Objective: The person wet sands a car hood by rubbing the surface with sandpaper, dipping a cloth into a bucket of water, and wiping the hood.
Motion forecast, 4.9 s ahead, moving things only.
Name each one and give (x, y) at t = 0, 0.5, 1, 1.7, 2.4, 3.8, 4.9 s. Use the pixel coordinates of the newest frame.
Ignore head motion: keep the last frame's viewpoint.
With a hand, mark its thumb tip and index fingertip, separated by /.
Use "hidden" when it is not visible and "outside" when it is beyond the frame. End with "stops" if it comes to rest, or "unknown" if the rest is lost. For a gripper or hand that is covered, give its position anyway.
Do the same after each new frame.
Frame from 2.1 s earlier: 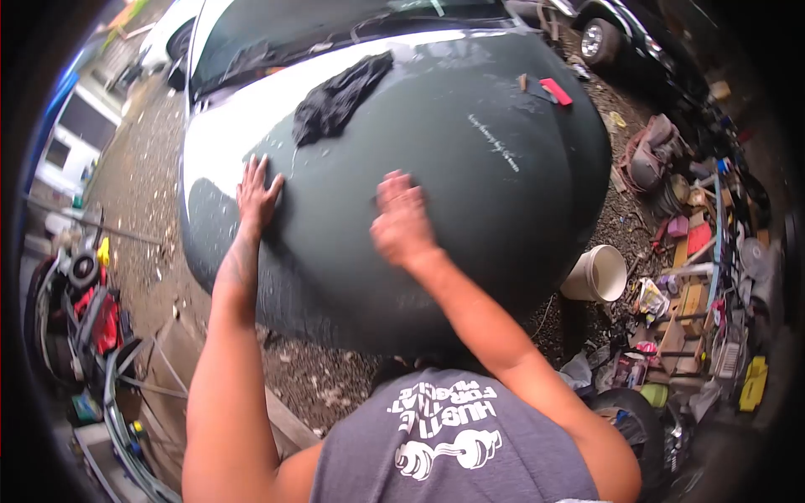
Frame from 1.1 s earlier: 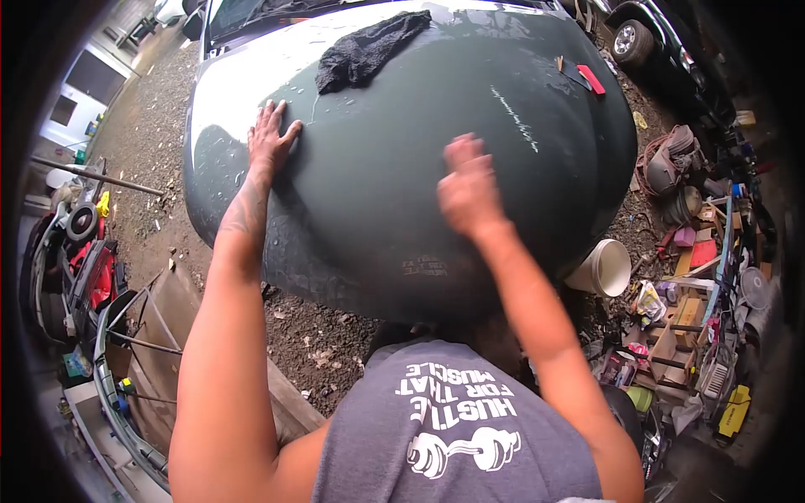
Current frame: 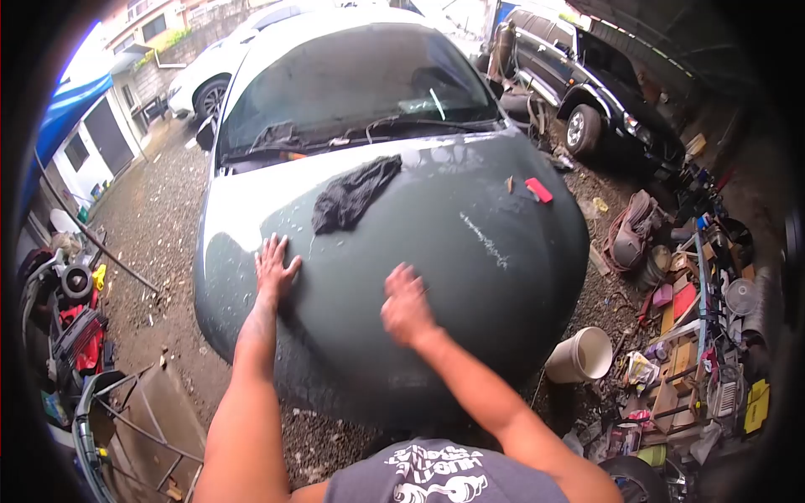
dark wet cloth: (352, 195) (352, 195) (352, 195) (352, 195) (352, 195) (366, 182) (332, 179)
black sandpaper block: (404, 280) (399, 309) (477, 268) (399, 309) (427, 260) (354, 255) (349, 231)
right hand: (393, 302)/(398, 275) (395, 324)/(399, 294) (459, 275)/(471, 254) (396, 325)/(401, 297) (405, 276)/(418, 249) (340, 272)/(353, 244) (338, 251)/(346, 226)

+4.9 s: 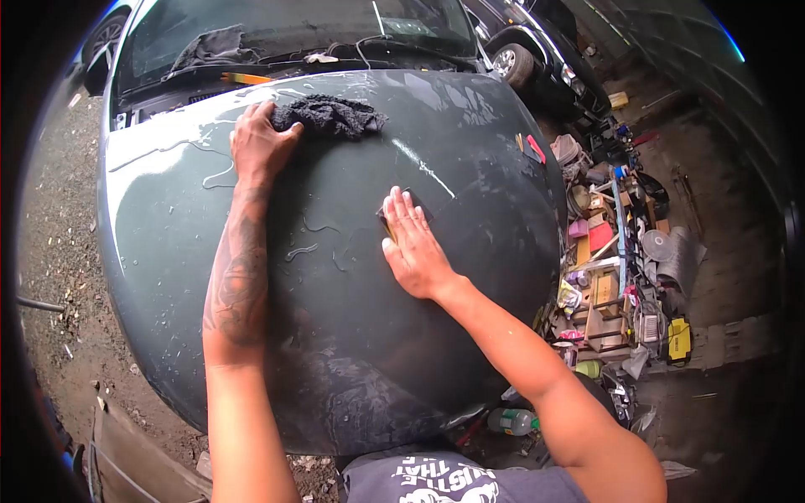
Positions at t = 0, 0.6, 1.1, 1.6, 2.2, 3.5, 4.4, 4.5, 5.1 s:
dark wet cloth: (327, 116) (327, 116) (325, 116) (326, 116) (326, 118) (326, 115) (302, 131) stops
black sandpaper block: (401, 211) (454, 154) (434, 175) (413, 205) (460, 158) (419, 203) (379, 247) (438, 181) (418, 195)
left hand: (298, 126)/(275, 106) (297, 122)/(270, 104) (297, 120)/(269, 102) (296, 121)/(270, 105) (297, 121)/(273, 104) (291, 122)/(272, 107) (247, 285)/(203, 245) (247, 284)/(204, 243) (243, 280)/(204, 239)
right hand: (388, 243)/(391, 201) (434, 156)/(450, 137) (416, 192)/(429, 166) (408, 237)/(405, 198) (439, 170)/(449, 144) (403, 233)/(414, 196) (369, 282)/(365, 237) (421, 198)/(433, 167) (392, 219)/(406, 185)

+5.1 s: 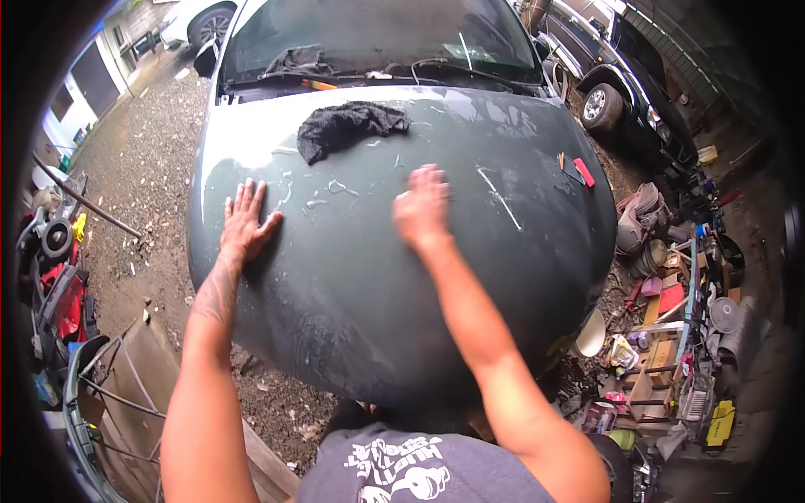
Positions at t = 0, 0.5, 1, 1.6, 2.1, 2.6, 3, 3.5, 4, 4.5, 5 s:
black sandpaper block: (428, 182) (390, 209) (406, 198) (471, 182) (428, 212) (365, 240) (361, 224) (407, 183) (474, 172) (491, 168) (446, 175)
right hand: (401, 198)/(420, 173) (370, 232)/(376, 201) (395, 224)/(401, 192) (449, 184)/(467, 169) (407, 228)/(422, 202) (352, 268)/(355, 231) (350, 247)/(356, 212) (391, 202)/(400, 172) (453, 177)/(470, 157) (468, 170)/(483, 158) (427, 192)/(438, 165)

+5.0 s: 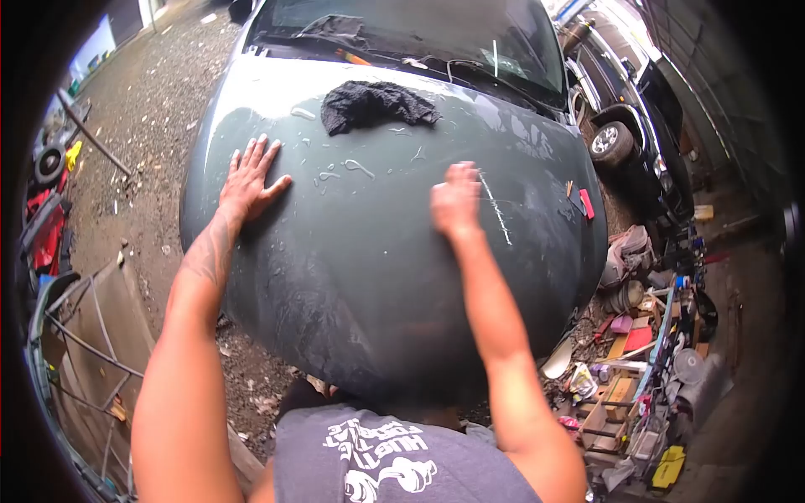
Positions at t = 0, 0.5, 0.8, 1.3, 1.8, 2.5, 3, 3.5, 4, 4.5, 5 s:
black sandpaper block: (462, 177) (378, 211) (464, 176) (372, 195) (347, 214) (381, 190) (335, 194) (334, 202) (335, 232) (353, 264) (412, 195)
right hand: (439, 189)/(456, 166) (357, 239)/(368, 201) (439, 178)/(461, 160) (354, 219)/(363, 186) (330, 239)/(339, 201) (361, 211)/(376, 179) (323, 229)/(325, 190) (319, 230)/(324, 192) (322, 262)/(327, 221) (342, 299)/(340, 256) (388, 209)/(406, 179)

